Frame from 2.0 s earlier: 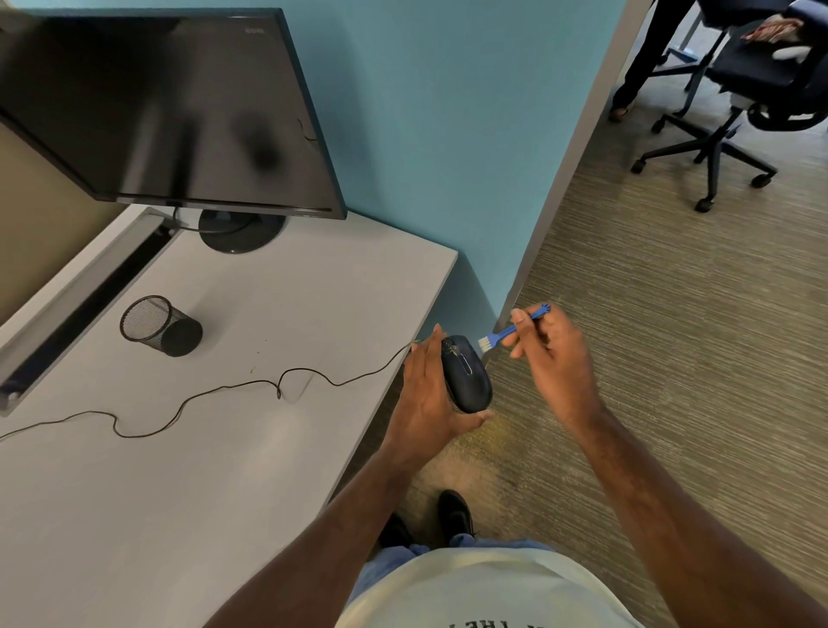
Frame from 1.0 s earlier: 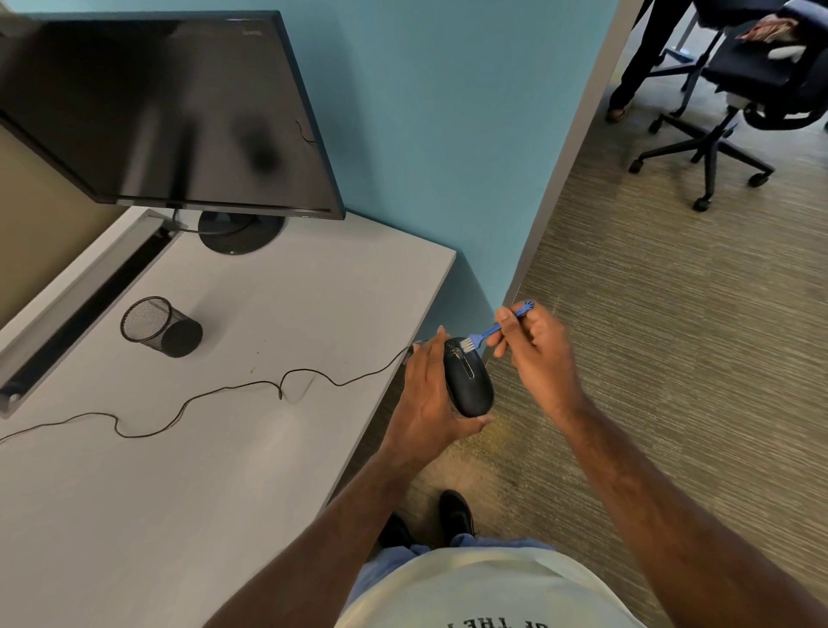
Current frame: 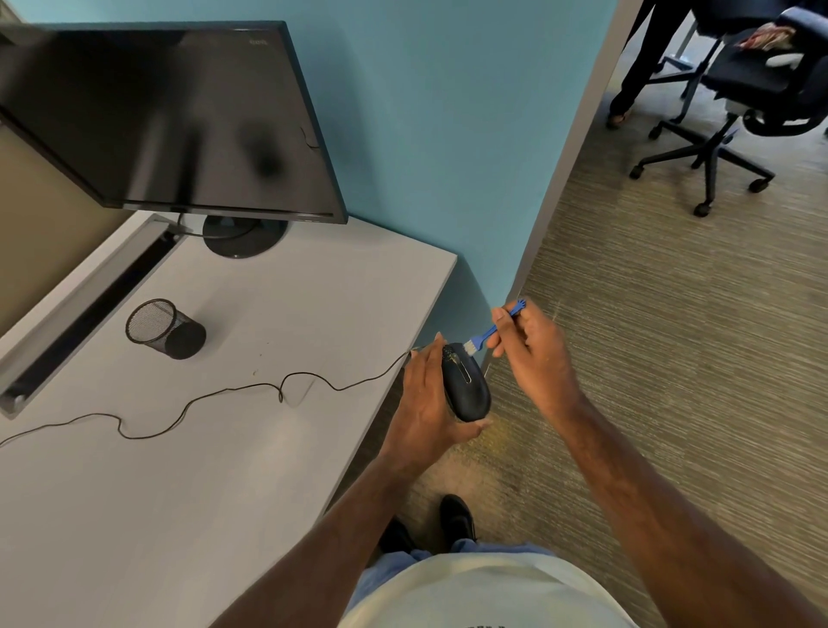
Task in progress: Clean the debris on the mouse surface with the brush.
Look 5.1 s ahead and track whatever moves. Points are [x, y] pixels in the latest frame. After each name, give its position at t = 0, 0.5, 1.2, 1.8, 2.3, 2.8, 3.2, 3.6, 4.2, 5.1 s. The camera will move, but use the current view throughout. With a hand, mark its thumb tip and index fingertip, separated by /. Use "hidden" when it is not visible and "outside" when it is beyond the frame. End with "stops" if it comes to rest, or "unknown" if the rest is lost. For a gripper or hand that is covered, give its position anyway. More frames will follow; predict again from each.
black wired computer mouse: [466, 383] [470, 382] [466, 383] [464, 377] [459, 374] [460, 371] [458, 372] [457, 371] [456, 364] [454, 364]
small blue brush: [494, 329] [487, 340] [488, 358] [484, 347] [481, 354] [477, 337] [478, 346] [476, 340] [478, 344] [486, 329]
left hand: [492, 424]/[438, 343] [495, 424]/[444, 340] [491, 425]/[438, 345] [489, 419]/[436, 340] [486, 413]/[436, 339] [487, 413]/[435, 334] [485, 412]/[432, 337] [484, 409]/[428, 335] [481, 405]/[425, 326] [480, 403]/[423, 325]
right hand: [497, 312]/[497, 328] [489, 325]/[492, 335] [483, 335]/[492, 352] [481, 332]/[486, 343] [475, 332]/[481, 346] [477, 324]/[479, 335] [475, 328]/[477, 340] [475, 324]/[477, 338] [479, 328]/[483, 343] [493, 317]/[484, 326]

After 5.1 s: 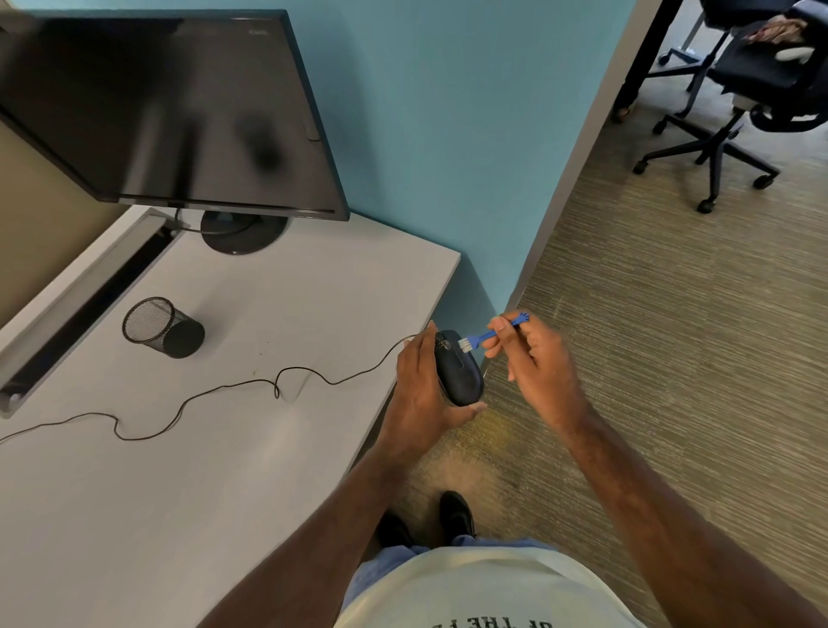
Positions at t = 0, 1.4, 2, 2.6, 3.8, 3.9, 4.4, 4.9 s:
black wired computer mouse: [459, 368] [452, 363] [447, 361] [444, 359] [457, 379] [460, 380] [464, 390] [466, 400]
small blue brush: [493, 333] [496, 359] [500, 362] [503, 351] [453, 325] [453, 324] [465, 333] [463, 349]
left hand: [485, 408]/[427, 328] [480, 402]/[419, 326] [481, 399]/[415, 323] [476, 395]/[411, 321] [478, 410]/[423, 345] [481, 416]/[422, 343] [485, 440]/[440, 345] [486, 452]/[448, 349]
right hand: [500, 321]/[491, 330] [499, 348]/[486, 357] [498, 356]/[494, 367] [508, 341]/[494, 347] [445, 306]/[454, 322] [447, 303]/[458, 320] [453, 313]/[469, 331] [448, 340]/[473, 347]

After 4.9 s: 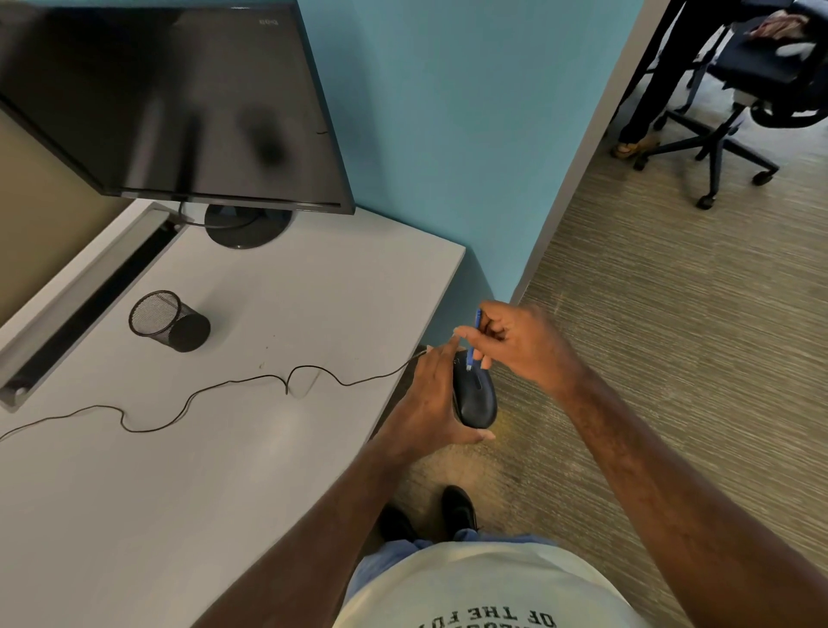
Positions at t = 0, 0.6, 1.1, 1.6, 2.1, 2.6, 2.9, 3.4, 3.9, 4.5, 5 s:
small blue brush: [474, 341] [479, 335] [485, 334] [481, 323] [469, 335] [468, 342] [467, 337] [483, 334] [472, 344] [488, 330] [487, 343]
left hand: [496, 442]/[456, 341] [496, 435]/[451, 342] [496, 443]/[450, 342] [499, 439]/[451, 340] [504, 439]/[454, 330] [503, 432]/[449, 335] [504, 428]/[470, 337] [505, 426]/[448, 331] [520, 432]/[450, 332] [504, 421]/[445, 332] [497, 425]/[440, 326]
right hand: [459, 331]/[483, 338] [465, 322]/[486, 332] [471, 319]/[491, 334] [465, 316]/[483, 325] [453, 326]/[472, 337] [457, 334]/[471, 338] [456, 333]/[467, 332] [472, 334]/[484, 334] [462, 347]/[470, 344] [478, 329]/[490, 329] [481, 330]/[492, 339]

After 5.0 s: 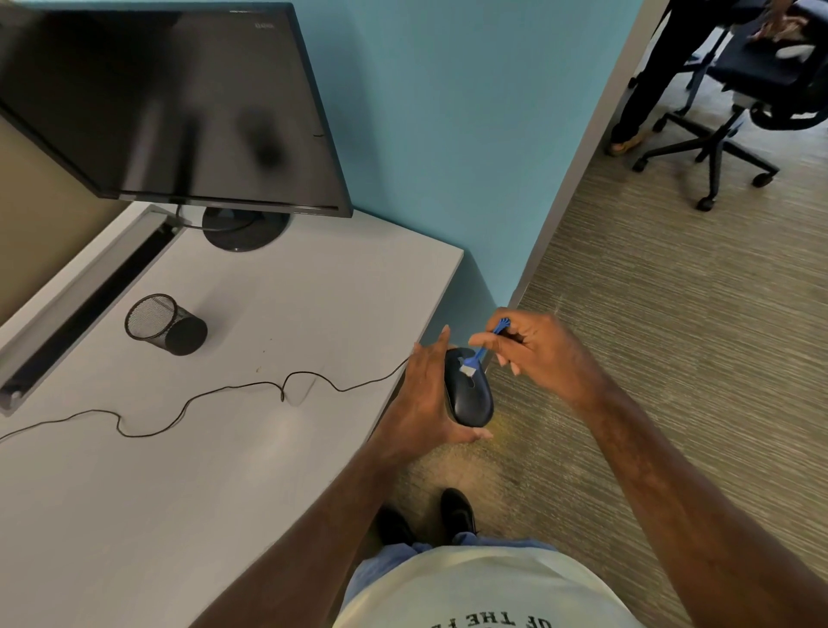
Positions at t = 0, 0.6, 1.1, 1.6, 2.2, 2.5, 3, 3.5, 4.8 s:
small blue brush: [484, 348] [488, 349] [490, 358] [488, 352] [489, 368] [472, 366] [463, 377] [476, 362] [508, 328]
left hand: [494, 431]/[437, 331] [491, 435]/[446, 336] [500, 438]/[447, 344] [501, 437]/[454, 350] [489, 441]/[446, 344] [494, 438]/[443, 341] [490, 434]/[434, 334] [492, 433]/[440, 331] [494, 422]/[449, 320]
right hand: [478, 336]/[489, 344] [480, 335]/[496, 348] [478, 354]/[490, 362] [478, 350]/[496, 354] [479, 360]/[499, 367] [461, 356]/[478, 361] [450, 376]/[468, 380] [464, 354]/[477, 355] [499, 320]/[503, 331]

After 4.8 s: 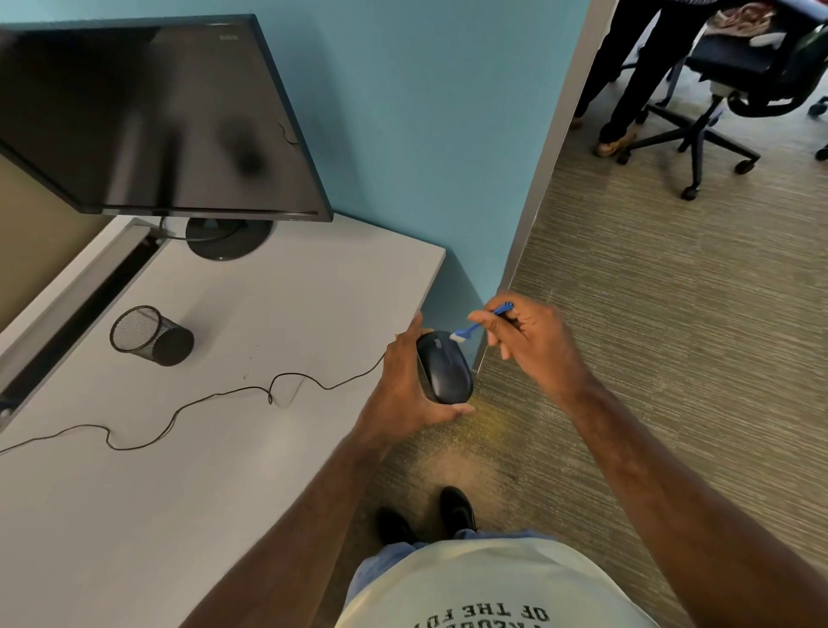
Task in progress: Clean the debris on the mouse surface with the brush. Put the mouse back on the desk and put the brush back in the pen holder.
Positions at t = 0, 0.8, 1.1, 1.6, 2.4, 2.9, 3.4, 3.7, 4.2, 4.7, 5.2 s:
black wired computer mouse: [444, 368] [440, 367] [426, 359] [391, 353] [280, 367] [253, 373] stops
small blue brush: [481, 322] [479, 322] [468, 327] [455, 345] [355, 351] [307, 373] [310, 389] [297, 386] [233, 368] [154, 330] [141, 318]
left hand: [473, 415]/[425, 317] [471, 413]/[424, 319] [460, 404]/[403, 314] [423, 390]/[359, 313] [312, 393]/[242, 345] [283, 390]/[220, 356] [287, 380]/[228, 360] [288, 378]/[229, 359] [259, 402]/[207, 385] [207, 425]/[151, 420] [183, 446]/[122, 458]
right hand: [473, 315]/[477, 326] [475, 309]/[473, 319] [468, 314]/[467, 326] [452, 325]/[452, 340] [349, 345]/[348, 347] [306, 372]/[305, 368] [313, 390]/[308, 385] [299, 386]/[293, 382] [238, 363]/[227, 368] [154, 327]/[158, 323] [143, 312]/[148, 313]

